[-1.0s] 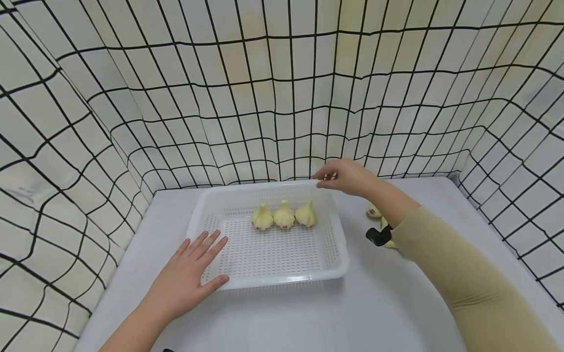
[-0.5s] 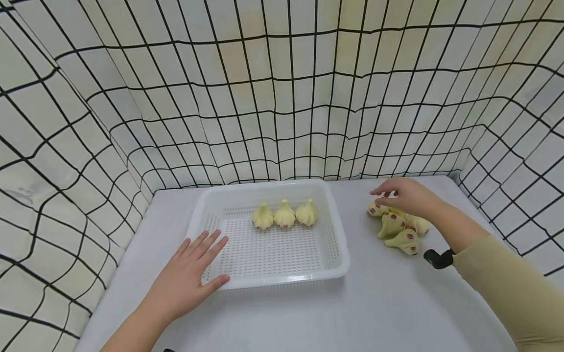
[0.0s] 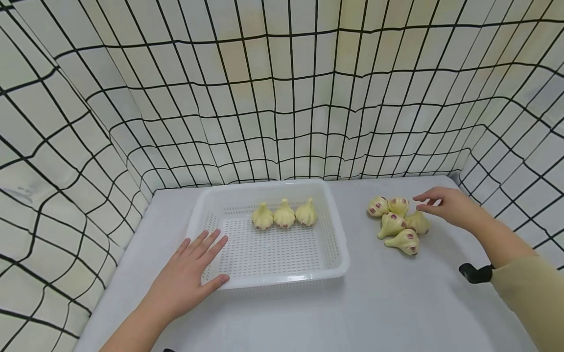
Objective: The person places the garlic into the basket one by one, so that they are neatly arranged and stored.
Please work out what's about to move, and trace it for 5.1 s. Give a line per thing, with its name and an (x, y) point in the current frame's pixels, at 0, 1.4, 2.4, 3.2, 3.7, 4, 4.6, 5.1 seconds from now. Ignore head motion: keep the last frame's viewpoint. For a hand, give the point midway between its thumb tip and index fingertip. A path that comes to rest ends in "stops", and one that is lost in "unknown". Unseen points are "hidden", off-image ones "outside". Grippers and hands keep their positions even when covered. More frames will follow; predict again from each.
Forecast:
garlic bulb: (418, 223) (419, 219) (390, 192) (307, 183) (267, 188) (250, 195) (237, 208) (236, 217)
right hand: (402, 205) (410, 204) (384, 180) (298, 172) (255, 176) (236, 182) (222, 197) (221, 204)

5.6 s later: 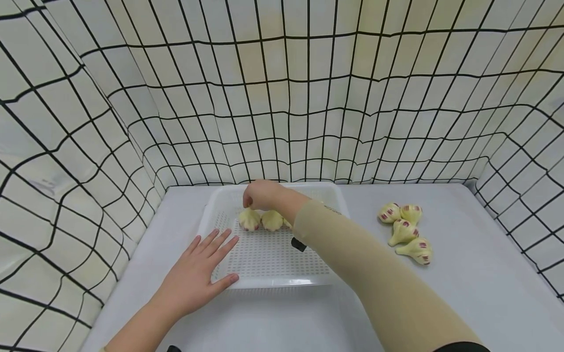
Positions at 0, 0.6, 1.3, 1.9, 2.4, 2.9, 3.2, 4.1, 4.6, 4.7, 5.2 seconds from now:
garlic bulb: (418, 250) (418, 250) (418, 250) (418, 250) (418, 250) (418, 250) (418, 250) (417, 250) (421, 246) (419, 243) (380, 225)
right hand: (239, 207) (240, 203) (255, 203) (300, 204) (353, 215) (393, 234) (400, 243) (404, 253) (411, 247) (408, 244) (370, 224)

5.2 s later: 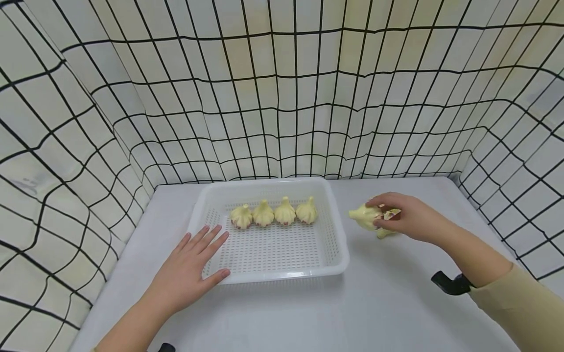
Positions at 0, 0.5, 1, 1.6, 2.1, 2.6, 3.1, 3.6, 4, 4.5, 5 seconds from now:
garlic bulb: (367, 216) (319, 212) (293, 228) (295, 242) (295, 242) (291, 241) (293, 236) (293, 235) (294, 235) (307, 231) (309, 231)
right hand: (358, 216) (312, 212) (284, 226) (284, 238) (282, 236) (280, 233) (279, 228) (285, 225) (287, 225) (295, 221) (295, 219)

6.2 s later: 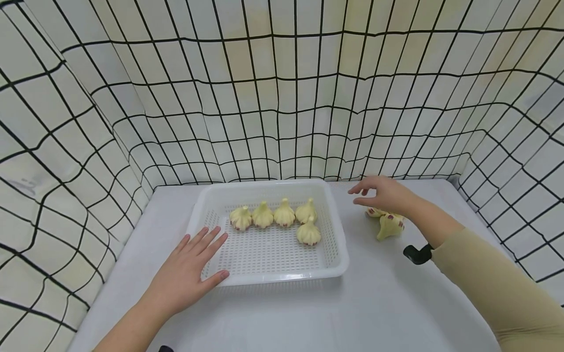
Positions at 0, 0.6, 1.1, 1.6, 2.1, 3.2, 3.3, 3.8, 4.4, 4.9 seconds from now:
garlic bulb: (390, 226) (390, 226) (388, 226) (387, 228) (378, 234) stops
right hand: (340, 199) (377, 216) (375, 223) (373, 227) (364, 231) (373, 229) stops

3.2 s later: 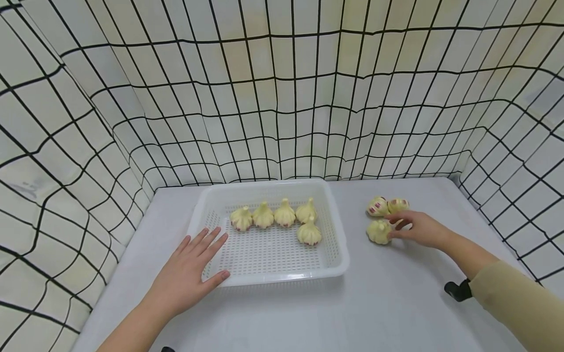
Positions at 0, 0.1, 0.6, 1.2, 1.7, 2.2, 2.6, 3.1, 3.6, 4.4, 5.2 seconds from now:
garlic bulb: (380, 232) (380, 232) (379, 232) (379, 233) (381, 233) (377, 219) (361, 202) (315, 201) (293, 217) (286, 233) (284, 236)
right hand: (374, 227) (376, 227) (374, 225) (368, 229) (372, 227) (371, 211) (356, 192) (308, 188) (283, 207) (275, 223) (273, 223)

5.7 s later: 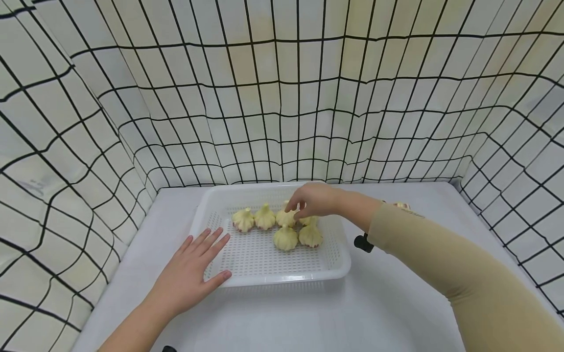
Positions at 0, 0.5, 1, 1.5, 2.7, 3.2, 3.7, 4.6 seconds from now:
garlic bulb: (381, 210) (381, 210) (381, 210) (381, 210) (378, 210) (369, 213) (369, 232) (370, 237)
right hand: (280, 216) (309, 198) (355, 203) (369, 204) (364, 210) (359, 211) (359, 228) (356, 232)

